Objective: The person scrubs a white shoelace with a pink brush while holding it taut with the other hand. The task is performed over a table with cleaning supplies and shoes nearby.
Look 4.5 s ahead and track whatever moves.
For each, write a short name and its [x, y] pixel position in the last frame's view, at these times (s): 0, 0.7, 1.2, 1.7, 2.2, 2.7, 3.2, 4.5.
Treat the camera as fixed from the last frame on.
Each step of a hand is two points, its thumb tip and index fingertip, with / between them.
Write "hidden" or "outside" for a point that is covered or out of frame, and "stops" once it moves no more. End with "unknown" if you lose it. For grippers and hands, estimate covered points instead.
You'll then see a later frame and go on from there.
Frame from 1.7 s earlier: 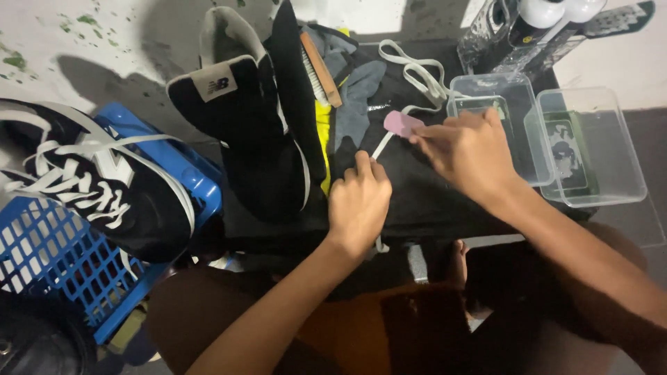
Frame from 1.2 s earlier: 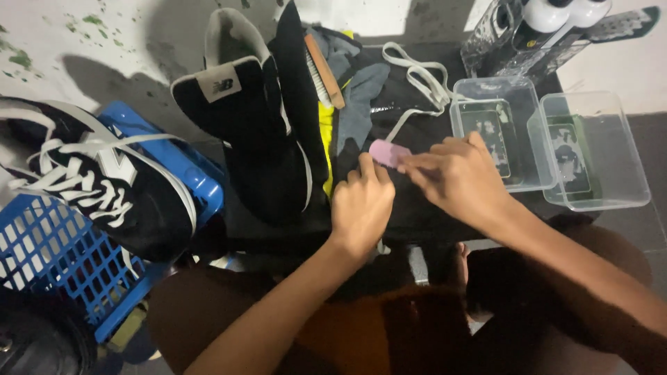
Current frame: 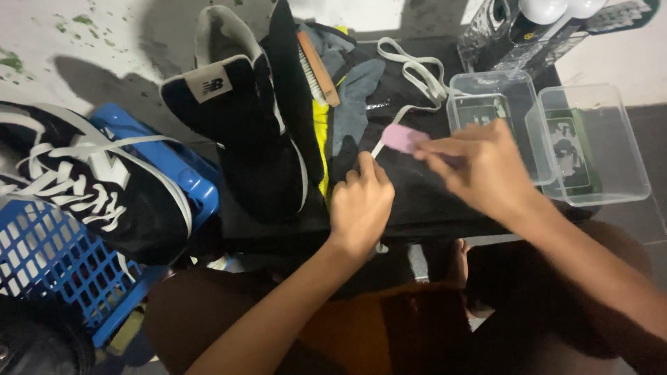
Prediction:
pink brush: [406, 141] [400, 132] [395, 136] [408, 125] [401, 127] [407, 123] [385, 144] [388, 142]
left hand: [372, 172]/[367, 160] [369, 171]/[370, 171] [370, 170]/[372, 179] [372, 172]/[372, 179] [367, 169]/[371, 175] [369, 165]/[373, 172] [369, 162]/[370, 162] [369, 166]/[370, 170]
right hand: [429, 160]/[423, 153] [413, 143]/[418, 156] [411, 153]/[412, 153] [422, 142]/[425, 141] [420, 149]/[418, 149] [421, 141]/[426, 143] [403, 162]/[406, 164] [409, 160]/[402, 159]

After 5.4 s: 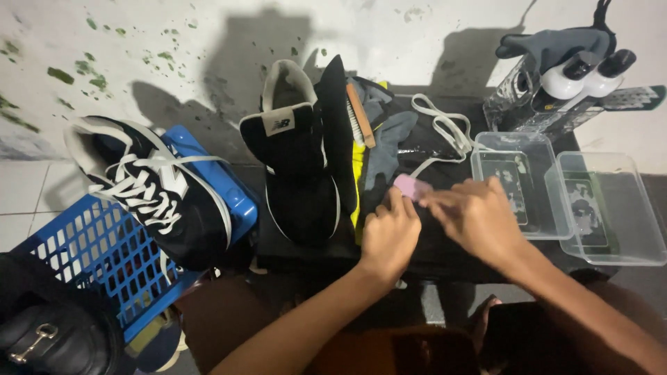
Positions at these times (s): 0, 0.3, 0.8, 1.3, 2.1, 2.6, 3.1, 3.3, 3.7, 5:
pink brush: [415, 190] [413, 189] [424, 179] [425, 175] [423, 176] [426, 175] [420, 180] [429, 171] [428, 172] [435, 168]
right hand: [432, 210]/[430, 207] [427, 209]/[425, 208] [437, 201]/[440, 201] [439, 195]/[440, 194] [434, 201]/[435, 200] [439, 193]/[441, 195] [434, 203]/[435, 201] [442, 193]/[443, 192] [439, 189]/[442, 196] [448, 185]/[448, 186]

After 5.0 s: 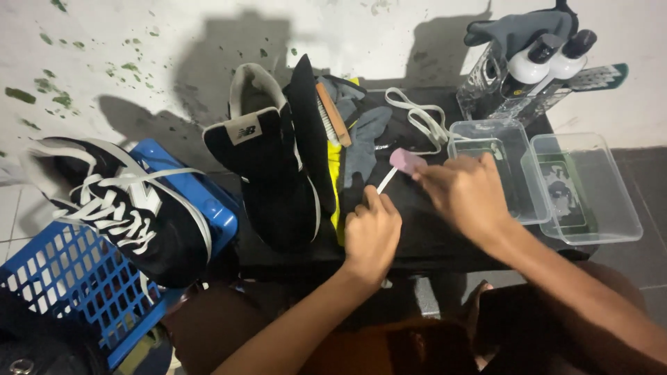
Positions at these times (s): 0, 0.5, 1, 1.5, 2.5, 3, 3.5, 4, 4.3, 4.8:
pink brush: [410, 162] [390, 186] [413, 157] [396, 184] [391, 187] [403, 173] [407, 168] [407, 172] [402, 173] [402, 167]
white shoelace: [423, 150] [411, 153] [425, 148] [417, 142] [415, 142] [416, 141] [420, 139] [421, 139] [417, 137] [414, 133]
left hand: [373, 206]/[376, 211] [376, 206]/[377, 207] [372, 205]/[375, 205] [374, 207]/[375, 200] [378, 211]/[379, 215] [378, 210]/[379, 217] [380, 207]/[380, 217] [380, 203]/[377, 197] [378, 201]/[378, 196] [380, 205]/[380, 213]
right hand: [424, 179]/[424, 179] [408, 204]/[407, 203] [426, 174]/[429, 170] [413, 200]/[412, 201] [410, 202]/[409, 203] [420, 190]/[419, 186] [424, 185]/[423, 183] [420, 186]/[424, 185] [417, 190]/[416, 185] [414, 178]/[415, 173]

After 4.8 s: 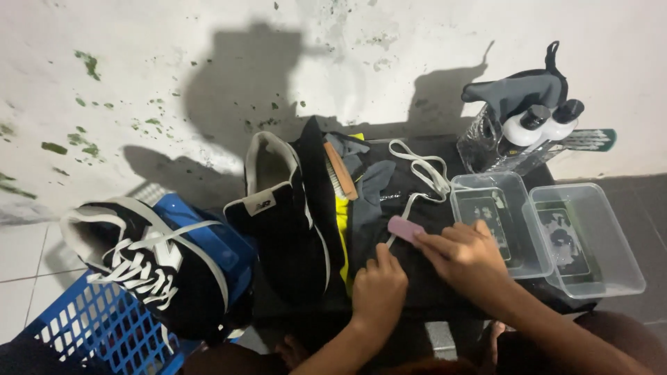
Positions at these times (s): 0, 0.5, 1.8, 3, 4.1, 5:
pink brush: [407, 230] [405, 248] [417, 229] [412, 234] [414, 228] [404, 239]
white shoelace: [419, 194] [421, 200] [428, 206] [426, 206] [424, 192] [419, 200]
left hand: [388, 262]/[388, 269] [389, 266]/[388, 271] [386, 266]/[391, 278] [389, 264]/[392, 281] [399, 264]/[391, 254] [396, 269]/[389, 252]
right hand: [419, 241]/[420, 237] [419, 262]/[413, 248] [431, 247]/[432, 250] [423, 248]/[426, 246] [426, 248]/[423, 236] [419, 257]/[417, 248]

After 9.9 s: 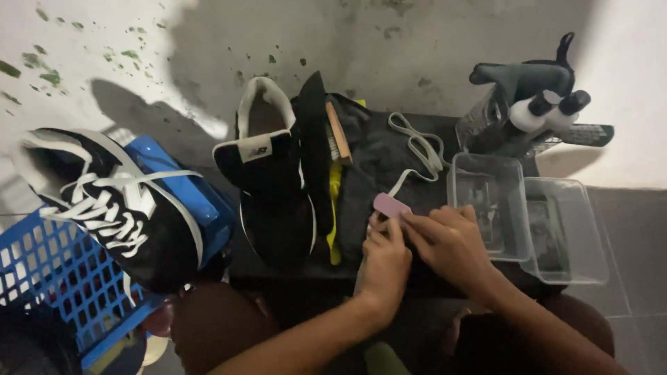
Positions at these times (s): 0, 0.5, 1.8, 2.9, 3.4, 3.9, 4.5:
pink brush: [393, 207] [399, 207] [390, 226] [398, 213] [397, 221] [407, 211] [406, 213]
white shoelace: [412, 172] [418, 171] [419, 183] stops
left hand: [387, 240]/[382, 225] [375, 235]/[377, 222] [374, 245]/[373, 237] [373, 246]/[371, 252] [375, 247]/[373, 251] [374, 247]/[374, 256] [372, 247]/[373, 256]
right hand: [410, 228]/[406, 219] [416, 223]/[414, 216] [404, 241]/[405, 240] [411, 231]/[410, 228] [411, 237]/[411, 239] [416, 227]/[418, 226] [417, 225]/[421, 228]

